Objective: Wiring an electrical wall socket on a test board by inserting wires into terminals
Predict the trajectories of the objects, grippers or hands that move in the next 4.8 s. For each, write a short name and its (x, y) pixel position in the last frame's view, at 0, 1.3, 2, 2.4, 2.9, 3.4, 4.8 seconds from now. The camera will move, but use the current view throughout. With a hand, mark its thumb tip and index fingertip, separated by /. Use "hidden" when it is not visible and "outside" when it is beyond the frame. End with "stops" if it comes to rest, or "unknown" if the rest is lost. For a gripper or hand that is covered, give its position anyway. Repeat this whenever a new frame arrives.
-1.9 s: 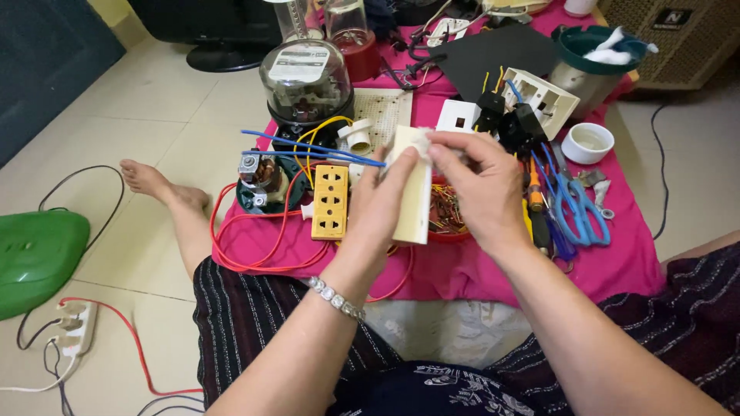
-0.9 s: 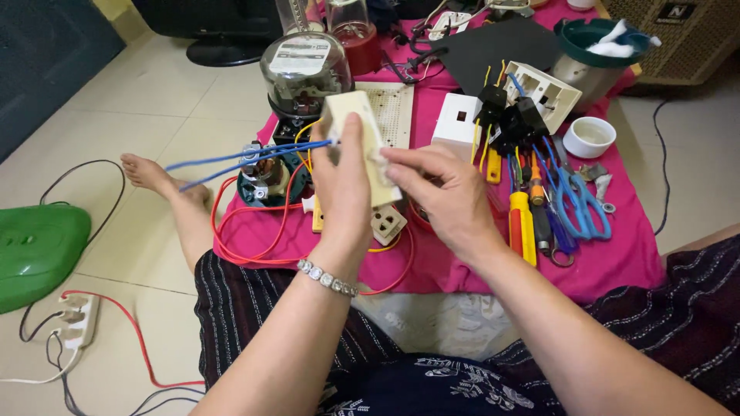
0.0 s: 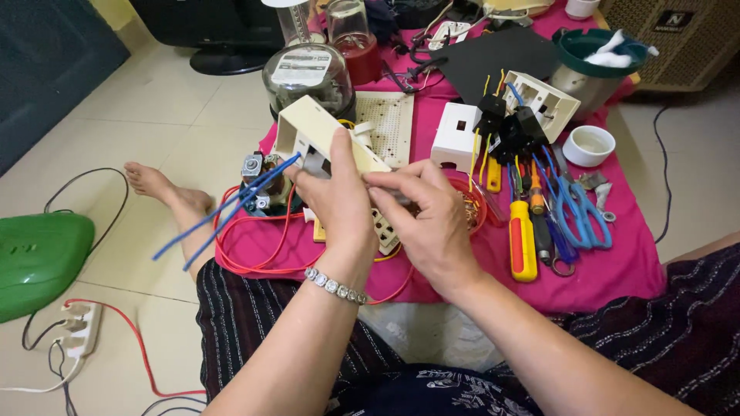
cream wall socket box with blue wires: (330, 144) (347, 144) (353, 140) (361, 133) (387, 133) (411, 147) (424, 171)
white cotton wad: (368, 181) (410, 169) (405, 176) (416, 157) (429, 147) (451, 128) (457, 144)
left hand: (348, 122)/(288, 154) (332, 127)/(348, 139) (352, 119)/(357, 132) (374, 124)/(364, 127) (398, 128)/(381, 129) (401, 132)/(384, 114) (453, 201)/(413, 161)
right hand: (375, 193)/(365, 178) (416, 160)/(409, 159) (407, 164)/(404, 156) (424, 159)/(423, 149) (436, 151)/(434, 140) (448, 134)/(451, 116) (457, 144)/(458, 132)

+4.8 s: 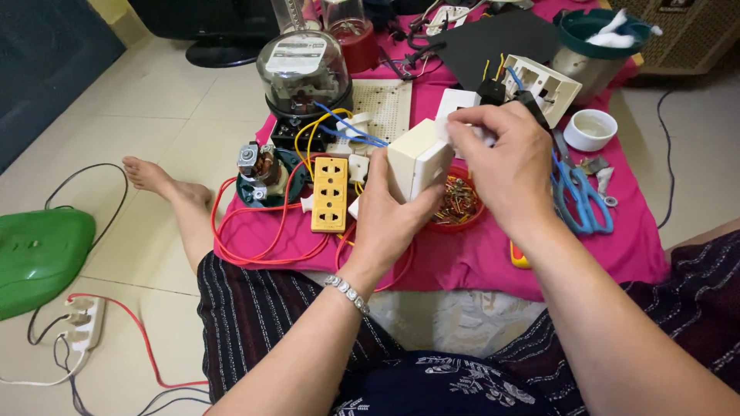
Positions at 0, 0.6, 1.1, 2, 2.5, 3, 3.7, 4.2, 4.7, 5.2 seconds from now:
cream wall socket box with blue wires: (419, 159) (375, 154) (411, 162) (450, 192) (451, 194) (450, 195) (456, 190) (452, 194) (452, 198) (448, 198)
white cotton wad: (451, 131) (476, 248) (463, 218) (456, 158) (458, 156) (454, 158) (482, 157) (449, 164) (455, 167) (449, 167)
left hand: (447, 189)/(407, 149) (397, 150)/(348, 122) (433, 162)/(377, 115) (472, 222)/(440, 176) (471, 224)/(442, 184) (470, 224)/(442, 185) (463, 222)/(442, 183) (470, 220)/(444, 181) stops
right hand: (451, 131)/(451, 119) (469, 246)/(470, 243) (453, 213)/(458, 215) (466, 162)/(471, 146) (467, 151)/(468, 152) (460, 155)/(466, 155) (493, 150)/(486, 153) (461, 162)/(472, 151) (468, 164)/(474, 155) (454, 174)/(452, 159)

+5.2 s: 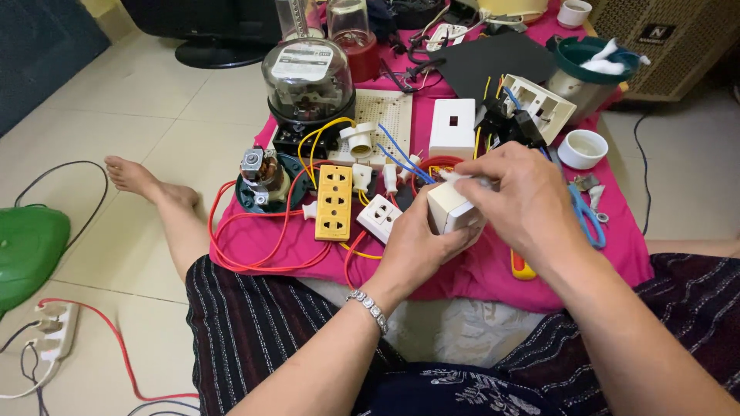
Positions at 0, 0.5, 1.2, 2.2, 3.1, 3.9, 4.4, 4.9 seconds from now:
cream wall socket box with blue wires: (456, 209) (448, 214) (459, 207) (474, 197) (446, 211) stops
white cotton wad: (458, 179) (434, 188) (468, 164) (477, 153) (470, 183) (421, 192) (437, 210) (474, 205)
left hand: (480, 234)/(451, 192) (473, 236)/(445, 204) (482, 236)/(450, 194) (489, 220)/(462, 174) (445, 235)/(420, 193) (447, 236)/(421, 198) (443, 235)/(422, 196) (438, 228)/(417, 191)
right hand: (462, 186)/(460, 171) (443, 193)/(439, 188) (476, 166)/(474, 165) (477, 158)/(480, 151) (475, 190)/(479, 187) (428, 203)/(425, 194) (445, 207)/(444, 200) (476, 214)/(473, 201)

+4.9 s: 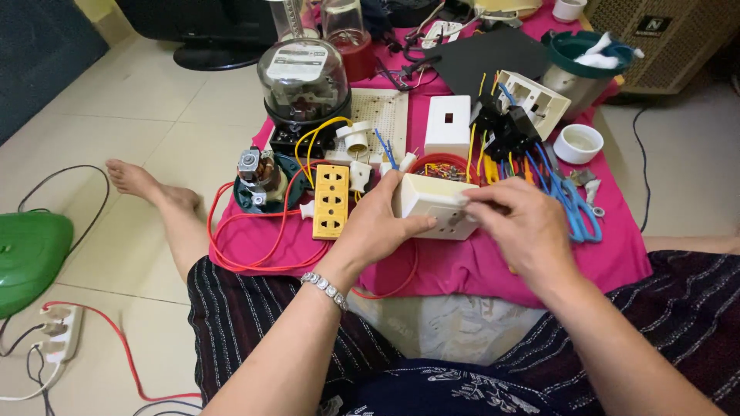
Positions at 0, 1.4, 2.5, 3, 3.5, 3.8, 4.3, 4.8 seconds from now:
cream wall socket box with blue wires: (438, 207) (435, 207) (434, 209) (446, 209) (465, 203) (497, 191) (459, 211) (454, 210)
white cotton wad: (468, 201) (435, 206) (426, 198) (479, 182) (495, 171) (529, 135) (441, 167) (439, 173)
left hand: (433, 224)/(412, 187) (438, 226)/(414, 189) (437, 228)/(417, 189) (434, 230)/(413, 192) (463, 224)/(448, 179) (479, 217)/(469, 175) (479, 213)/(453, 184) (472, 216)/(448, 191)
right hand: (471, 209)/(468, 197) (429, 200)/(427, 186) (428, 194)/(428, 187) (487, 190)/(488, 189) (504, 177)/(503, 173) (543, 136)/(536, 135) (447, 173)/(446, 162) (449, 179)/(448, 172)

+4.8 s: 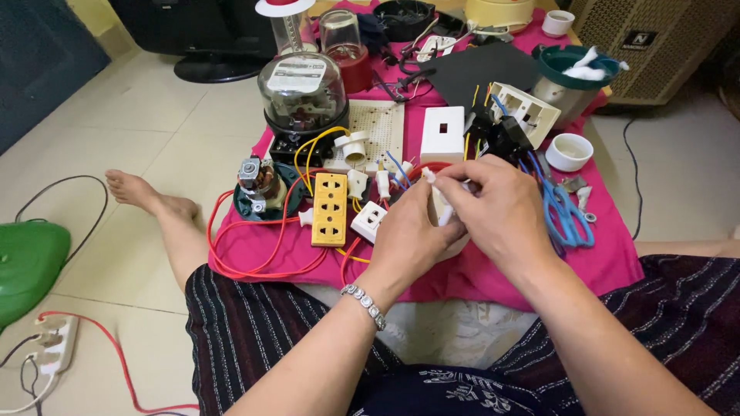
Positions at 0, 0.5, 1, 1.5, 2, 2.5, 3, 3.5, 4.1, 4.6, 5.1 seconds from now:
white cotton wad: (432, 181) (462, 174) (468, 171) (470, 167) (468, 166) (457, 170) (445, 173) (418, 200) (501, 169) (461, 179) (460, 186)
left hand: (465, 223)/(442, 199) (463, 228)/(437, 198) (461, 228)/(437, 192) (464, 233)/(442, 198) (455, 232)/(434, 195) (449, 232)/(429, 195) (453, 236)/(433, 198) (449, 225)/(439, 192) (449, 229)/(429, 193) (448, 231)/(429, 192) (468, 234)/(440, 184)
right hand: (442, 187)/(441, 180) (474, 181)/(474, 176) (480, 179)/(477, 175) (478, 173)/(477, 171) (477, 173)/(472, 169) (468, 178)/(467, 173) (456, 180)/(451, 177) (426, 204)/(421, 197) (519, 155)/(512, 155) (469, 191)/(474, 180) (474, 181)/(473, 154)

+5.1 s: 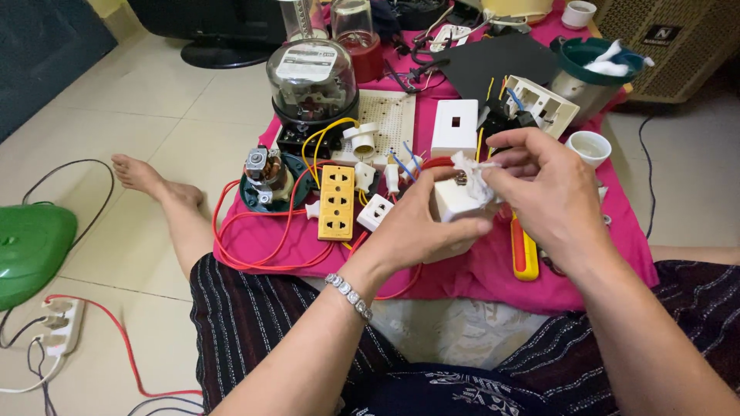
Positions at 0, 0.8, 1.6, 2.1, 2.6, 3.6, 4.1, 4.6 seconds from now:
cream wall socket box with blue wires: (464, 208) (455, 225) stops
white cotton wad: (476, 181) (461, 157) (460, 136) (489, 118) (480, 156) (469, 165) (471, 170) (465, 166)
left hand: (483, 232)/(454, 178) (449, 164)/(452, 171) (479, 171)/(473, 147) (487, 164)/(471, 166) (449, 146)/(456, 155) (468, 163)/(468, 121) (477, 146)/(463, 130) (443, 139)/(454, 139)
right hand: (492, 176)/(491, 149) (504, 153)/(502, 115) (494, 147)/(483, 144) (502, 142)/(495, 137) (491, 154)/(487, 136) (480, 176)/(470, 132) (494, 151)/(490, 140) (498, 150)/(495, 137)

